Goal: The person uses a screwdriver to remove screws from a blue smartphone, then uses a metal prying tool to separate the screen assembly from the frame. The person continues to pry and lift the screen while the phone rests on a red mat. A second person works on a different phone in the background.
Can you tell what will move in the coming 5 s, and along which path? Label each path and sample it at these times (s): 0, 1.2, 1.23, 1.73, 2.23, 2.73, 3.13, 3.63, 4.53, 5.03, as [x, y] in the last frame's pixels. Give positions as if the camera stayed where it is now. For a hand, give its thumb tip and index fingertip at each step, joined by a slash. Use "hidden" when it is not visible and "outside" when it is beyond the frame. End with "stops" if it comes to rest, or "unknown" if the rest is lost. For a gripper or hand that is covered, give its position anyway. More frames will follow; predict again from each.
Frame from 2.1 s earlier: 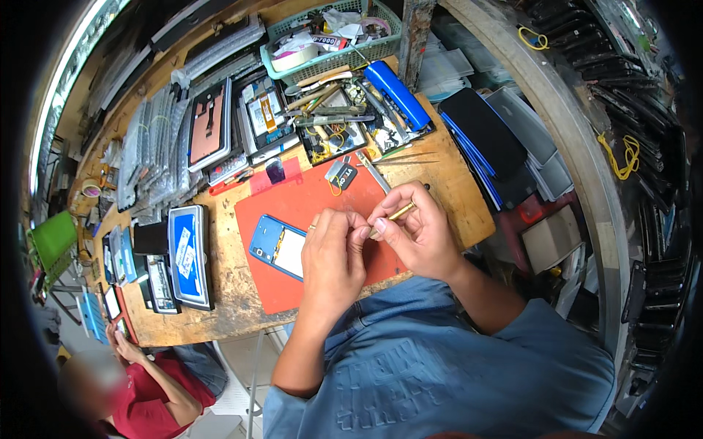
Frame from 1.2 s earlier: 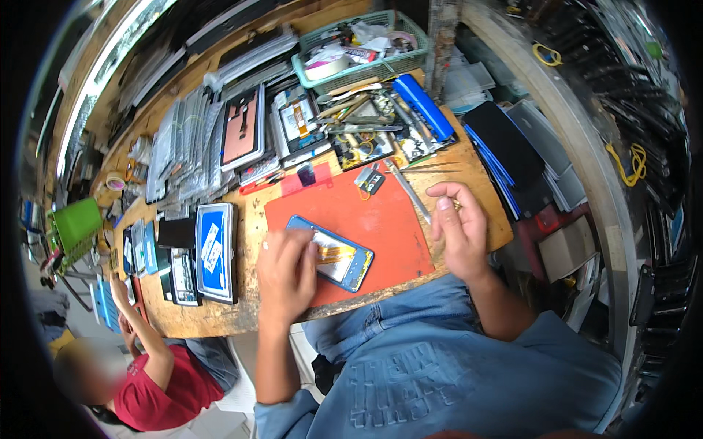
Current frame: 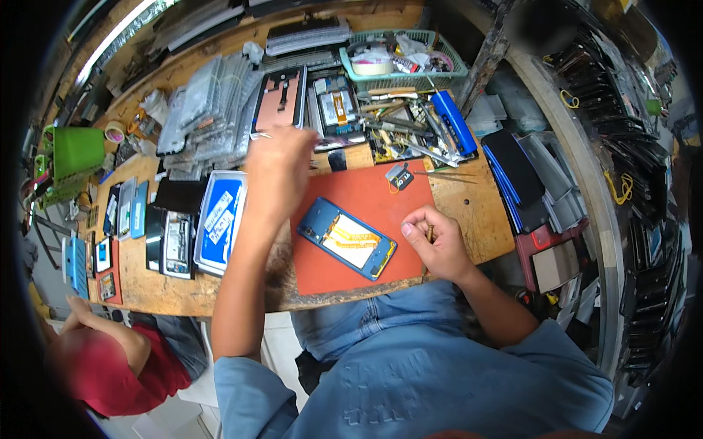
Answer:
gold precision screwdriver: [428, 232] [426, 257] [425, 252] [420, 230] [402, 233] hidden hidden hidden [382, 250] hidden
left hand: [303, 149]/[310, 142] [217, 266]/[215, 265] [214, 270]/[212, 268] [372, 340]/[383, 320] [349, 260]/[357, 237] [346, 263]/[353, 246] [356, 259]/[359, 246] [366, 255]/[363, 247] [360, 250]/[354, 248] [363, 251]/[360, 247]
right hand: [405, 226]/[407, 228] [417, 213]/[407, 210] [423, 210]/[413, 206] [407, 230]/[410, 218] [389, 238]/[388, 227] [411, 252]/[389, 235] [416, 258]/[375, 239] [410, 255]/[379, 237] [393, 248]/[371, 238] [392, 259]/[364, 250]

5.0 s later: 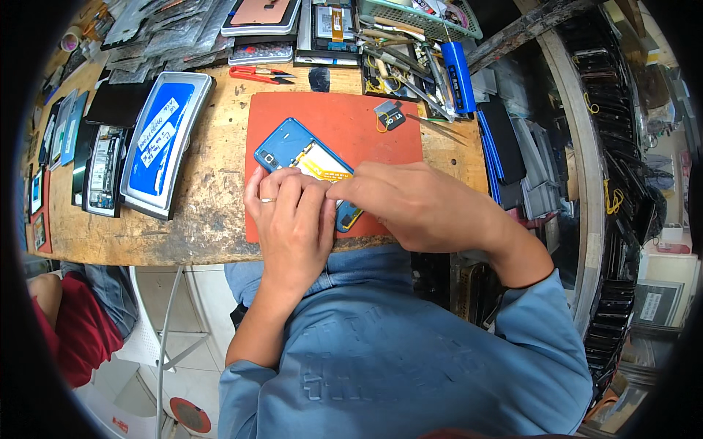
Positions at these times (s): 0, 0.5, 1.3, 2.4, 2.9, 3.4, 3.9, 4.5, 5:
gold precision screwdriver: hidden hidden [364, 200] [375, 198] [374, 203] [379, 199] [377, 202] [375, 202] [390, 182]
left hand: [328, 197]/[325, 190] [332, 196]/[329, 189] [334, 195]/[331, 190] [326, 202]/[326, 196] [332, 206]/[324, 201] outside [344, 209]/[342, 205] [350, 205]/[347, 199] [345, 205]/[342, 202]
right hand: [370, 211]/[339, 196] [387, 215]/[362, 201] [392, 214]/[366, 200] [392, 201]/[376, 186] [391, 209]/[379, 197] [406, 211]/[375, 191] [404, 219]/[368, 192] [390, 202]/[371, 192] [398, 170]/[391, 161]

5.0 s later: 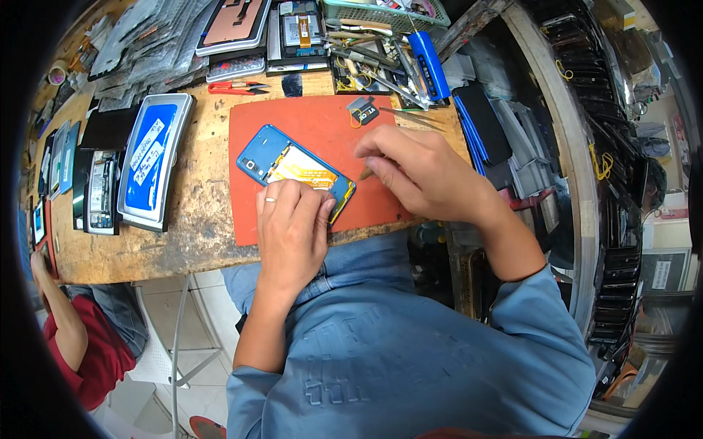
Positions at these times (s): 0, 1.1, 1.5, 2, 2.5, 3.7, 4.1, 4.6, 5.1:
gold precision screwdriver: [367, 173] [361, 178] [359, 181] hidden hidden [386, 170] [389, 154] [414, 151] [402, 153]
clear plastic tray with blue labeled insert: [154, 157] [154, 157] [154, 157] [154, 157] [154, 157] [154, 157] [154, 157] [154, 157] [157, 142]
left hand: [329, 203]/[325, 200] [324, 200]/[316, 201] [330, 202]/[322, 201] [334, 204]/[328, 197] [342, 199]/[334, 194] [355, 182]/[357, 169] [357, 187]/[354, 177] [328, 169]/[330, 164] [151, 156]/[149, 152]
right hand: [373, 162]/[365, 154] [368, 172]/[357, 162] [374, 182]/[363, 170] [387, 190]/[347, 163] [393, 186]/[356, 168] [394, 169]/[375, 154] [391, 145]/[391, 111] [387, 156]/[418, 119] [380, 161]/[407, 119]

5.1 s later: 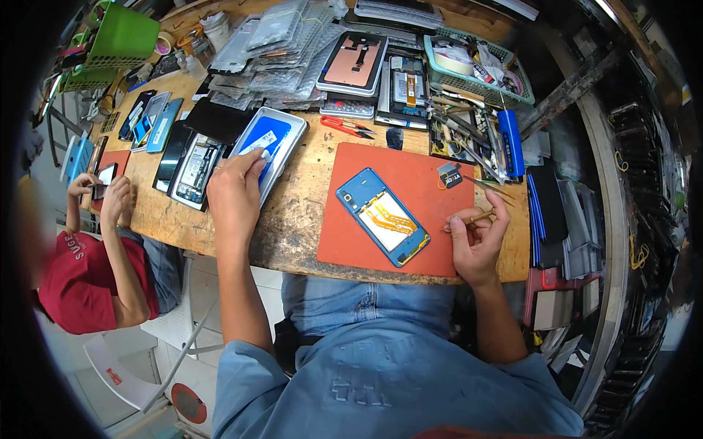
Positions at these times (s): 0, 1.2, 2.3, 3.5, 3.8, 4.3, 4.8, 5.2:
gold precision screwdriver: [473, 218] [473, 221] [434, 250] [418, 253] hidden hidden hidden hidden
clear plastic tray with blue labeled insert: [265, 148] [323, 176] [296, 167] stops
left hand: [256, 158]/[254, 154] [330, 214]/[322, 220] [380, 238]/[378, 235] unknown
right hand: [453, 221]/[484, 189] [452, 224]/[480, 196] [425, 247]/[443, 246] [431, 261]/[429, 249] [438, 266]/[416, 245] [445, 268]/[417, 255] [440, 273]/[408, 251] [443, 269]/[417, 252]

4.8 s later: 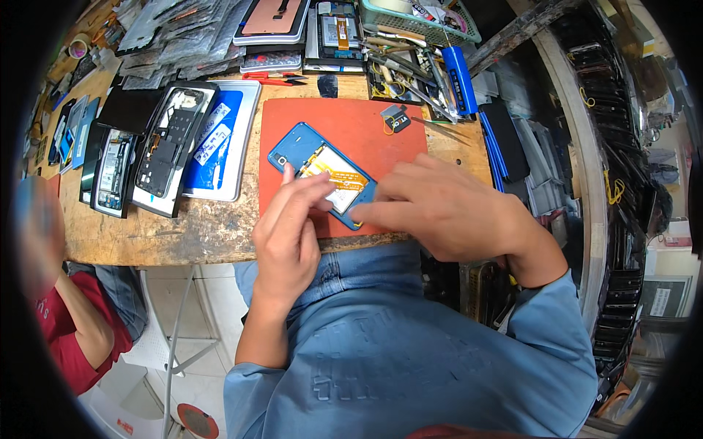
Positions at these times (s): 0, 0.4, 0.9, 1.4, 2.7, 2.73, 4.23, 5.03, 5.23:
gold precision screwdriver: hidden hidden [412, 162] [425, 172] [433, 162] [433, 161] [385, 222] [402, 214] [395, 207]
left hand: [301, 212]/[327, 187] [356, 217]/[354, 207] [366, 215]/[359, 205] [277, 178]/[269, 172] [319, 95]/[345, 50] [236, 77]/[254, 32] [333, 224]/[344, 209] [368, 226]/[369, 199] [366, 224]/[365, 201]
right hand: [403, 229]/[363, 211] [406, 225]/[373, 210] [410, 164]/[409, 137] [400, 174]/[424, 151] [412, 165]/[432, 144] [408, 167]/[427, 144] [363, 227]/[378, 206] [388, 230]/[394, 221] [398, 227]/[394, 218]

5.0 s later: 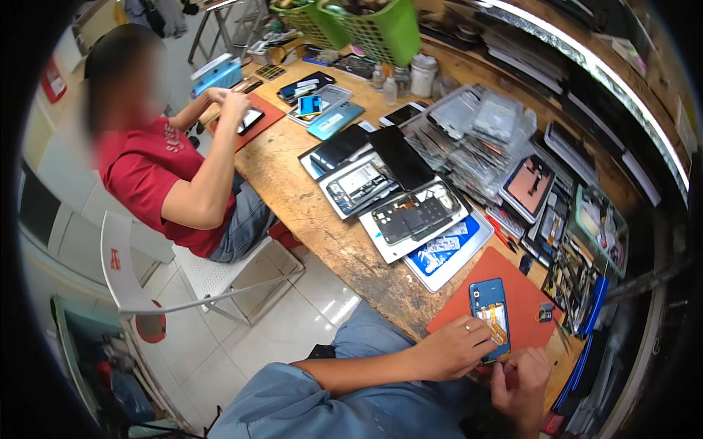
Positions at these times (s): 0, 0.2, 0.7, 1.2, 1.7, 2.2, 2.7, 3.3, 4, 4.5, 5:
gold precision screwdriver: [507, 365] [506, 359] [521, 351] [535, 341] [549, 331] [541, 315] [540, 323] [541, 323] hidden hidden hidden
left hand: [474, 361]/[491, 345] [475, 359]/[488, 345] [470, 359]/[478, 351] [471, 363]/[474, 354] [475, 357]/[479, 351] [418, 274]/[419, 265] [424, 262]/[436, 251] [457, 335]/[477, 278] [459, 347]/[482, 282] [463, 346]/[485, 284] [475, 343]/[491, 287]
right hand: [490, 370]/[501, 367] [496, 372]/[501, 365] [491, 385]/[483, 362] [497, 381]/[491, 365] [549, 329]/[554, 321] [541, 304]/[549, 305] [538, 311]/[545, 314] [532, 315]/[543, 313] [491, 354]/[504, 352] [483, 365]/[494, 358] [508, 371]/[496, 349]

